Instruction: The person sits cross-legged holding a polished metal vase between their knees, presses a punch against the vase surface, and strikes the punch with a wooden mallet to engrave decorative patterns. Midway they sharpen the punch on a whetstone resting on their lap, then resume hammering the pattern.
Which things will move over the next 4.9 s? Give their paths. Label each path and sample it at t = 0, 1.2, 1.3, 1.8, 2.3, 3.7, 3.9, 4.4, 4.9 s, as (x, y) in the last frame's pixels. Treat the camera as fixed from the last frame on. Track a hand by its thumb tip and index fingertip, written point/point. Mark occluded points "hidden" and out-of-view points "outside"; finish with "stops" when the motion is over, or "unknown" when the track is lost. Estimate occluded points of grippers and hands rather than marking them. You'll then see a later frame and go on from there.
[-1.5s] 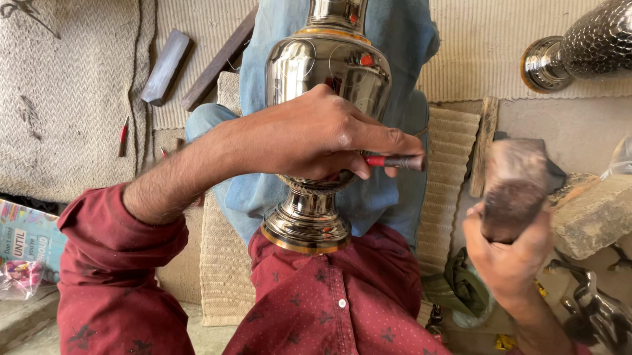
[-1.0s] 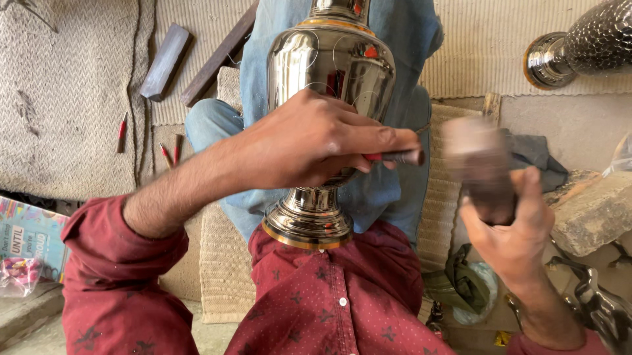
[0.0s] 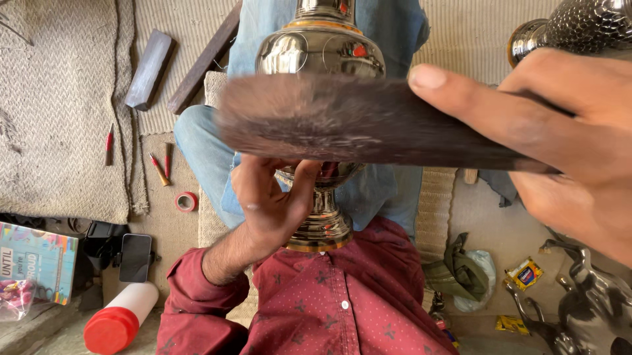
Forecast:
metal punch with red band: hidden hidden hidden (339, 147) (390, 168) (390, 180) (391, 170) (348, 126) hidden
dark wooden mallet stick: (385, 123) (401, 132) (400, 121) (452, 123) (480, 185) (484, 224) (480, 196) (510, 97) (418, 129)
left hand: (312, 156)/(291, 140) (316, 157)/(298, 149) (321, 155)/(304, 155) (340, 154)/(344, 122) (355, 173)/(422, 148) (367, 191)/(431, 191) (361, 181)/(423, 163) (340, 140)/(353, 98) (316, 160)/(283, 140)
right hand: (512, 153)/(430, 84) (506, 157)/(452, 99) (514, 158)/(473, 93) (519, 169)/(504, 106) (467, 202)/(519, 185) (439, 213)/(513, 218) (440, 200)/(497, 193) (503, 162)/(556, 94) (520, 150)/(455, 104)

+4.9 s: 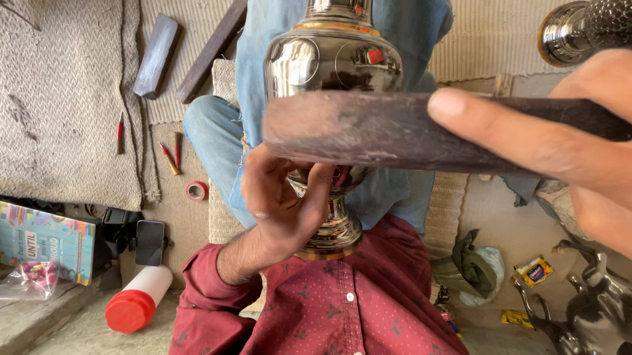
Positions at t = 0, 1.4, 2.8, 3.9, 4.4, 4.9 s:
metal punch with red band: hidden (359, 136) (338, 140) (408, 168) (410, 186) (407, 193)
dark wooden mallet stick: (434, 133) (604, 94) (464, 127) (536, 174) (536, 214) (455, 215)
left hand: (326, 160)/(292, 141) (357, 147)/(362, 111) (346, 149)/(331, 117) (365, 172)/(434, 151) (359, 181)/(440, 178) (392, 197)/(445, 196)
right hand: (543, 159)/(476, 111) (549, 153)/(546, 93) (524, 163)/(536, 142) (483, 213)/(526, 185) (457, 215)/(532, 207) (425, 221)/(453, 215)

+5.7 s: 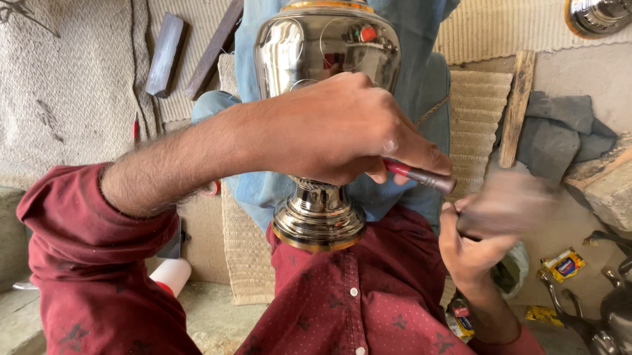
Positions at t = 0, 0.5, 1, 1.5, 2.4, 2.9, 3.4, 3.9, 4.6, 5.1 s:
metal punch with red band: (410, 173) (419, 154) (401, 157) (402, 187) (409, 175) (411, 146) (387, 124) (382, 125) (316, 133) hidden
dark wooden mallet stick: (504, 207) (529, 179) (546, 186) (488, 213) (537, 235) (590, 208) (618, 171) (621, 93) (464, 104) (547, 126)
left hand: (378, 184)/(460, 172) (393, 174)/(469, 155) (376, 174)/(434, 144) (374, 194)/(443, 194) (381, 186)/(457, 183) (362, 155)/(449, 115) (376, 147)/(396, 94) (363, 143)/(382, 100) (341, 140)/(303, 108) (502, 115)/(512, 94)
right hand: (453, 207)/(533, 205) (479, 203)/(590, 199) (473, 207)/(572, 198) (462, 212)/(513, 214) (473, 207)/(569, 210) (534, 186)/outside (551, 177)/(585, 174) (546, 165)/(575, 134) (552, 149)/(544, 72) (461, 165)/(540, 127)

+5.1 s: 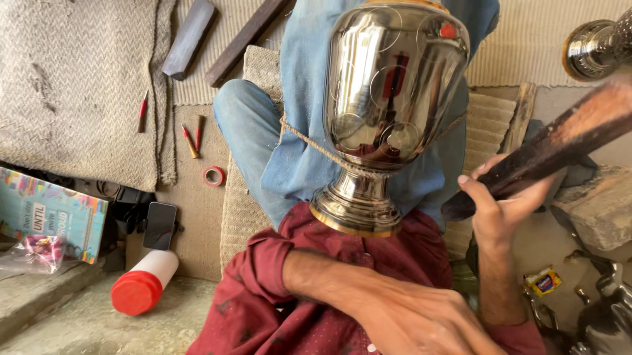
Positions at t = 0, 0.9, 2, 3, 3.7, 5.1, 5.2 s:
metal punch with red band: hidden hidden (469, 113) (377, 89) (469, 109) (419, 80) (400, 83)
dark wooden mallet stick: (548, 150) (521, 175) outside (545, 37) outside (597, 33) (528, 61)
left hand: (514, 135)/(526, 116) (456, 240)/(484, 239) (443, 130)/(517, 76) (398, 98)/(366, 62) (442, 127)/(518, 67) (411, 104)/(419, 48) (401, 104)/(398, 53)
right hand: (467, 179)/(541, 150) (449, 181)/(494, 164) (595, 203)/outside (628, 127)/outside (611, 168)/outside outside outside

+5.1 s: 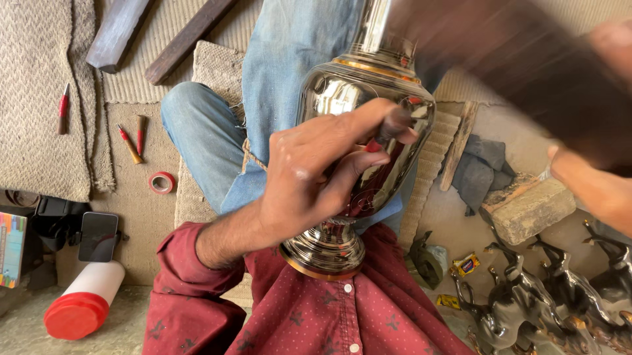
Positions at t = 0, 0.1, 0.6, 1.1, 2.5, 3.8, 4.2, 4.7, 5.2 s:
metal punch with red band: (385, 134) (368, 134) (333, 140) (353, 144) (428, 199) (433, 173) (397, 123) (340, 131) (325, 133)
dark wooden mallet stick: (528, 69) (473, 86) (440, 99) (454, 104) (538, 246) (539, 205) (528, 104) (469, 50) (442, 45)
left hand: (376, 150)/(388, 109) (367, 150)/(368, 110) (356, 152)/(317, 127) (367, 151)/(338, 125) (383, 198)/(474, 195) (395, 173)/(479, 162) (388, 141)/(414, 91) (360, 142)/(331, 114) (357, 140)/(308, 121)
right hand: (555, 133)/(563, 128) (550, 129)/(558, 124) (538, 125)/(545, 124) (551, 134)/(560, 135) (473, 220)/(530, 224) (495, 208)/(547, 212) (511, 151)/(534, 137) (479, 93)/(465, 57) (523, 107)/(496, 53)

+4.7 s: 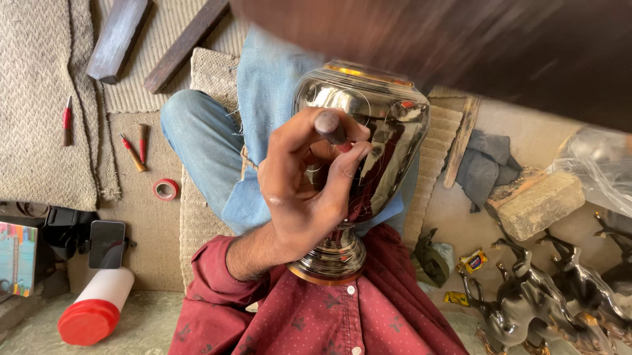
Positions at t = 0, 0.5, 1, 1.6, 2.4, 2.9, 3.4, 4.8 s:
metal punch with red band: (337, 135) (321, 138) (333, 138) (370, 120) (411, 150) (361, 116) (346, 141) (421, 185)
dark wooden mallet stick: (464, 49) (437, 45) (431, 79) (537, 64) (547, 152) (481, 143) (444, 111) (465, 207)
left hand: (358, 145)/(326, 119) (354, 143)/(303, 127) (350, 144)/(314, 128) (371, 138)/(378, 92) (388, 162)/(445, 133) (367, 142)/(372, 79) (357, 140)/(336, 106) (390, 196)/(467, 191)
right hand: (477, 93)/(459, 57) (523, 104)/(491, 52) (553, 127)/(517, 56) (572, 139)/(617, 44) (488, 192)/(540, 152) (483, 176)/(526, 141) (545, 141)/(503, 70) (442, 220)/(483, 212)

